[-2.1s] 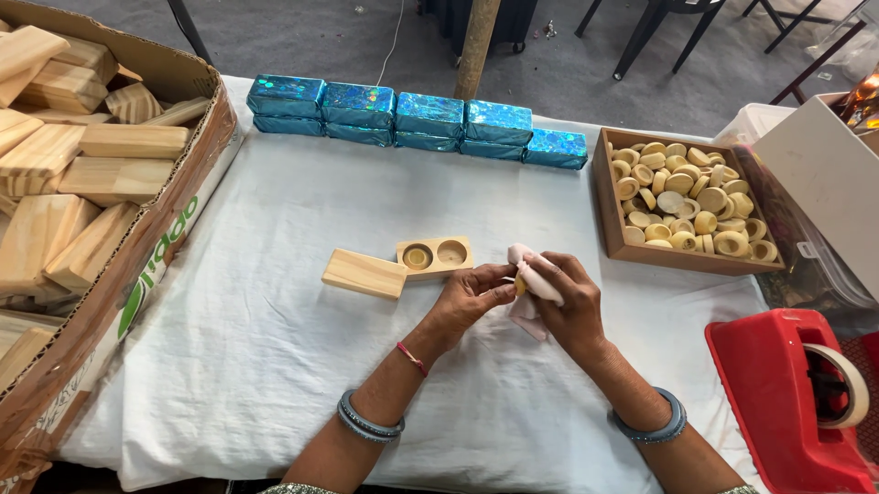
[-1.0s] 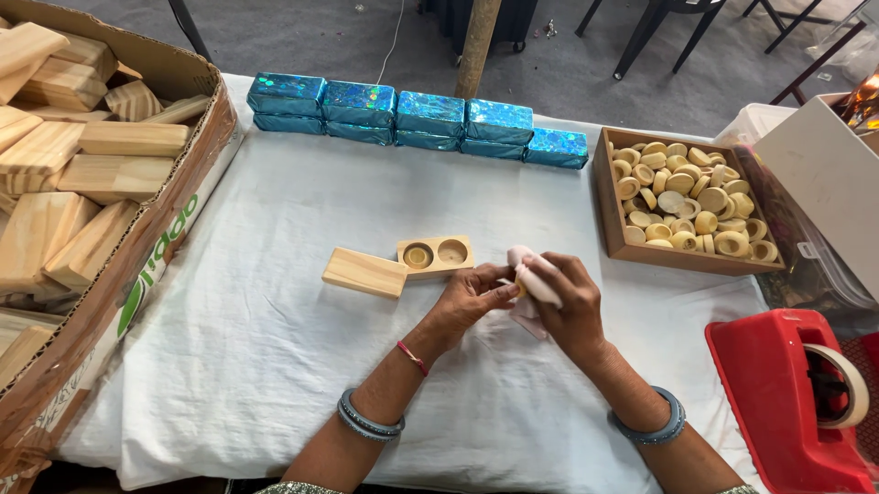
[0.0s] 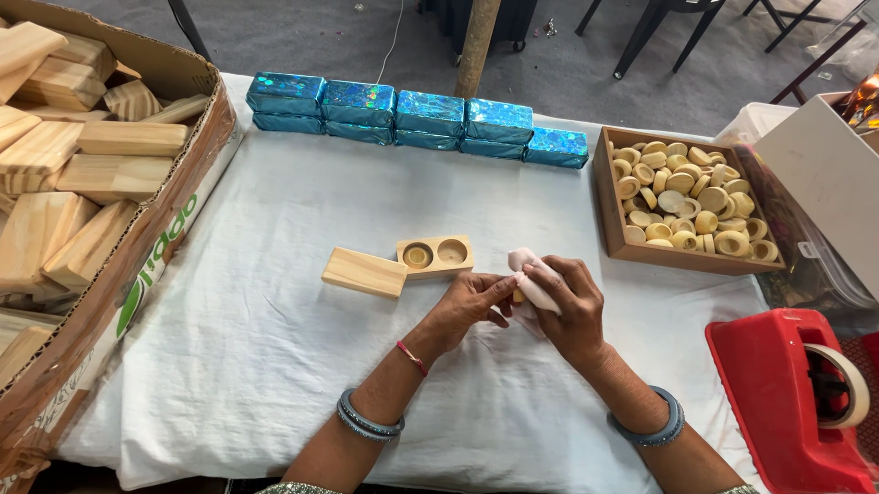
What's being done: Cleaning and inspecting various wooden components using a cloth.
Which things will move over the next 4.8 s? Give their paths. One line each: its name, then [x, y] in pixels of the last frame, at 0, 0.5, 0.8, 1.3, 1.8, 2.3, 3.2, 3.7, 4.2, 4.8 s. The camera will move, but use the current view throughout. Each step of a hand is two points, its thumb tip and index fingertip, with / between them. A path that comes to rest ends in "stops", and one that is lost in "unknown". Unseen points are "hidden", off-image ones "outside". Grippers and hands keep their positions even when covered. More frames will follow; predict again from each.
pale pink cloth: [533, 288] [532, 292] [528, 298] [541, 309] [523, 303] [526, 307] [533, 300] [517, 302] [531, 290] [538, 291]
small round wooden cup: [518, 294] [510, 266] [506, 267] [514, 272] [499, 267] [527, 281] [512, 271] [506, 265] [515, 271] [526, 279]
left hand: [512, 281]/[521, 292] [514, 277]/[515, 253] [500, 271]/[513, 269] [519, 287]/[522, 250] [495, 262]/[510, 275] [523, 290]/[529, 272] [510, 273]/[514, 265] [503, 268]/[518, 282] [519, 281]/[529, 278] [524, 287]/[533, 275]
right hand: [531, 286]/[527, 261] [532, 293]/[524, 265] [527, 298]/[513, 274] [537, 284]/[524, 271] [524, 302]/[514, 274] [528, 287]/[525, 256] [530, 287]/[533, 265] [516, 302]/[514, 282] [528, 289]/[526, 254] [531, 285]/[535, 253]

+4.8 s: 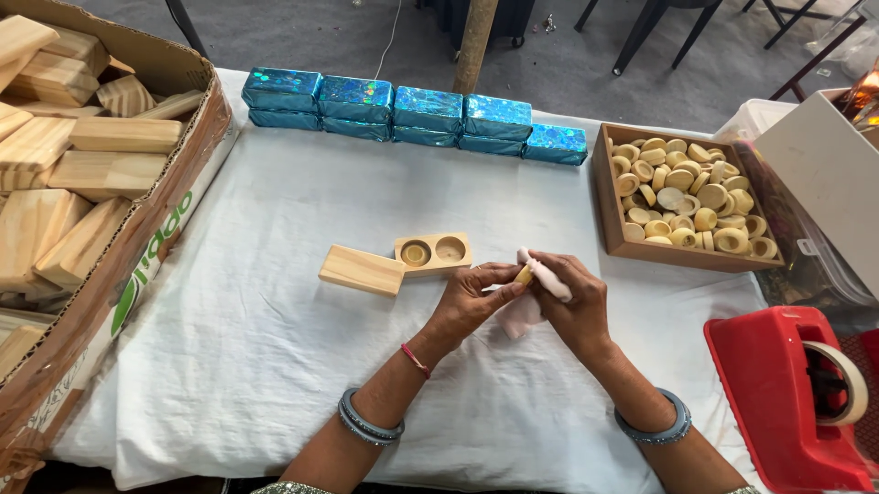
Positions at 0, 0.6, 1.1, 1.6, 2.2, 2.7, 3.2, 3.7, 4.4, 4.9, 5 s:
pale pink cloth: [536, 288] [520, 293] [522, 297] [531, 287] [534, 287] [523, 293] [516, 302] [526, 288] [518, 297] [512, 314] [524, 302]
small round wooden cup: [523, 276] [508, 259] [505, 261] [514, 271] [519, 278] [506, 262] [501, 271] [505, 272] [492, 268] [493, 269] [487, 260]
left hand: [521, 284]/[530, 271] [502, 266]/[520, 266] [502, 267]/[517, 276] [512, 275]/[524, 267] [515, 279]/[527, 272] [503, 267]/[520, 267] [496, 268]/[510, 284] [504, 272]/[512, 266] [489, 262]/[504, 264] [489, 262]/[495, 245] [480, 255]/[484, 234]
right hand: [529, 282]/[533, 250] [520, 287]/[520, 262] [520, 294]/[517, 272] [527, 283]/[525, 249] [529, 284]/[529, 255] [521, 288]/[522, 265] [519, 300]/[515, 287] [521, 284]/[518, 252] [517, 295]/[515, 271] [515, 310]/[507, 298] [527, 303]/[516, 288]

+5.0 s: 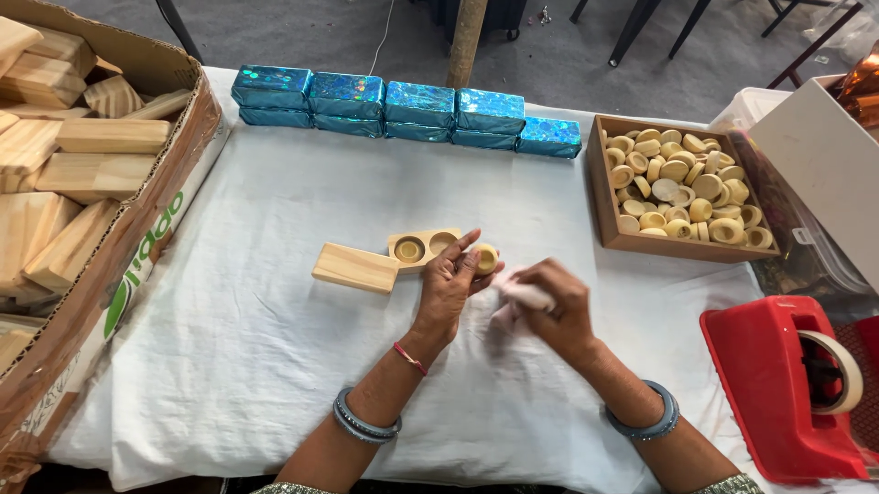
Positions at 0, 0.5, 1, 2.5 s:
small round wooden cup: [483, 258] [508, 281] [500, 272] [465, 239]
left hand: [476, 252]/[480, 232] [507, 276]/[512, 256] [495, 266]/[492, 258] [469, 243]/[462, 228]
right hand: [524, 300]/[513, 286] [528, 274]/[523, 259] [528, 283]/[523, 264] [534, 282]/[524, 267]

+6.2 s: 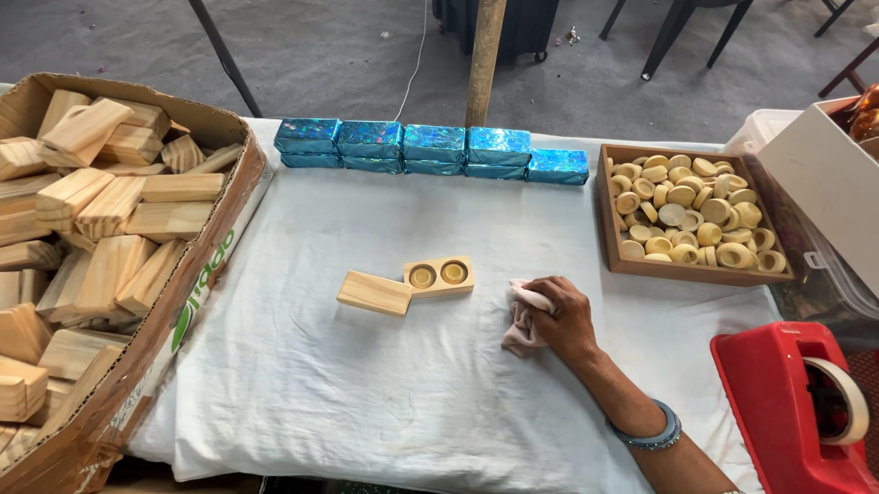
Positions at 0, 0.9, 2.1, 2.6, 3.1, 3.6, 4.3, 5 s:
pale pink cloth: [525, 314] [539, 309] [602, 311] [602, 311] [602, 311] [602, 311] [569, 326] [407, 294]
flat wooden lid: [375, 292] [375, 292] [382, 288] [441, 286] [452, 287] [458, 287] [459, 286] [469, 289]
wooden base with two holes: [438, 276] [442, 278] [445, 286] [451, 300] stops
right hand: [532, 309]/[526, 289] [555, 290]/[548, 273] [459, 308]/[469, 268] [458, 313]/[464, 259] [465, 312]/[462, 268] [475, 310]/[475, 269] [579, 318]/[576, 290] [424, 309]/[415, 290]

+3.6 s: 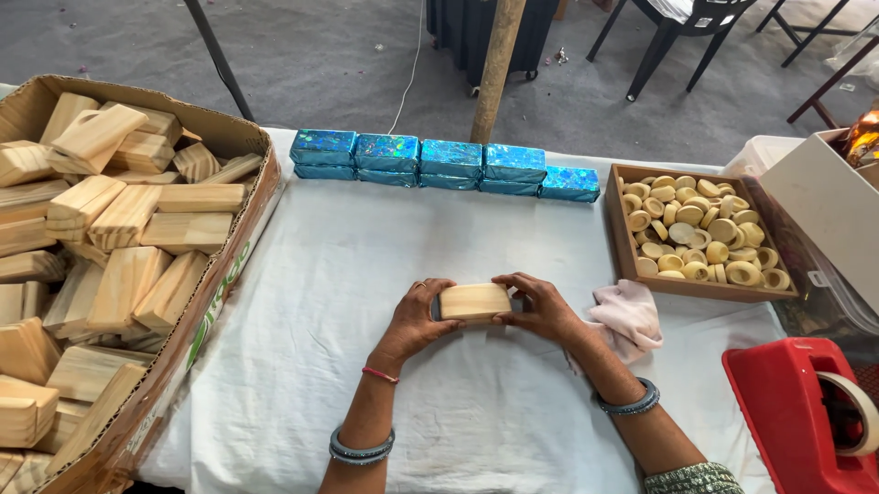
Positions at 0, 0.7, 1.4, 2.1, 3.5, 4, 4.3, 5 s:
pale pink cloth: [625, 321] [589, 337] [433, 306] [502, 329] [489, 312] [504, 290] [457, 315] [496, 287]
flat wooden lid: [474, 299] [474, 298] [482, 301] [473, 290] [459, 295] [476, 294] [468, 280] [469, 295]
wooden base with two holes: [475, 317] [474, 317] [471, 312] [468, 306] [456, 311] [486, 311] [483, 312] [477, 315]
left hand: [467, 330]/[457, 287] [466, 330]/[448, 288] [450, 316]/[447, 289] [463, 300]/[443, 270] [430, 282]/[423, 278] [466, 292]/[470, 275] [452, 290]/[454, 268] [456, 293]/[462, 275]
right hand: [494, 322]/[493, 280] [595, 329]/[592, 301] [444, 322]/[436, 302] [483, 330]/[497, 285] [466, 320]/[487, 272] [496, 292]/[501, 265] [459, 341]/[449, 308] [487, 307]/[485, 275]

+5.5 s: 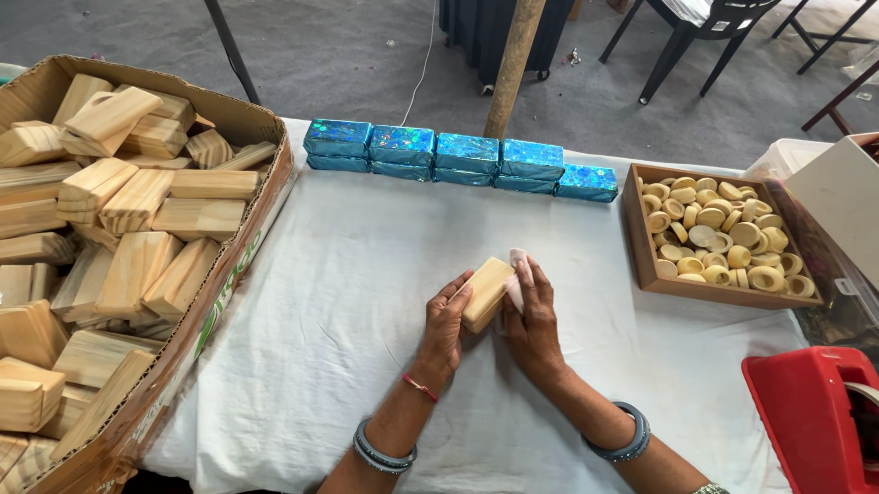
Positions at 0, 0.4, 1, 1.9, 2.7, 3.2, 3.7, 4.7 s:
pale pink cloth: [516, 280] [486, 298] [495, 291] [512, 280] [552, 283] [498, 281] [520, 282] [510, 311]
left hand: [469, 286]/[473, 272] [465, 286]/[472, 272] [465, 285]/[472, 271] [477, 289]/[477, 271] [485, 293]/[479, 266] [488, 326]/[468, 256] [485, 324]/[464, 251] [467, 285]/[446, 253]
right hand: [511, 294]/[519, 261] [488, 325]/[478, 289] [490, 318]/[481, 283] [511, 296]/[514, 266] [570, 261]/[568, 246] [499, 294]/[501, 264] [515, 281]/[510, 260] [503, 304]/[501, 288]

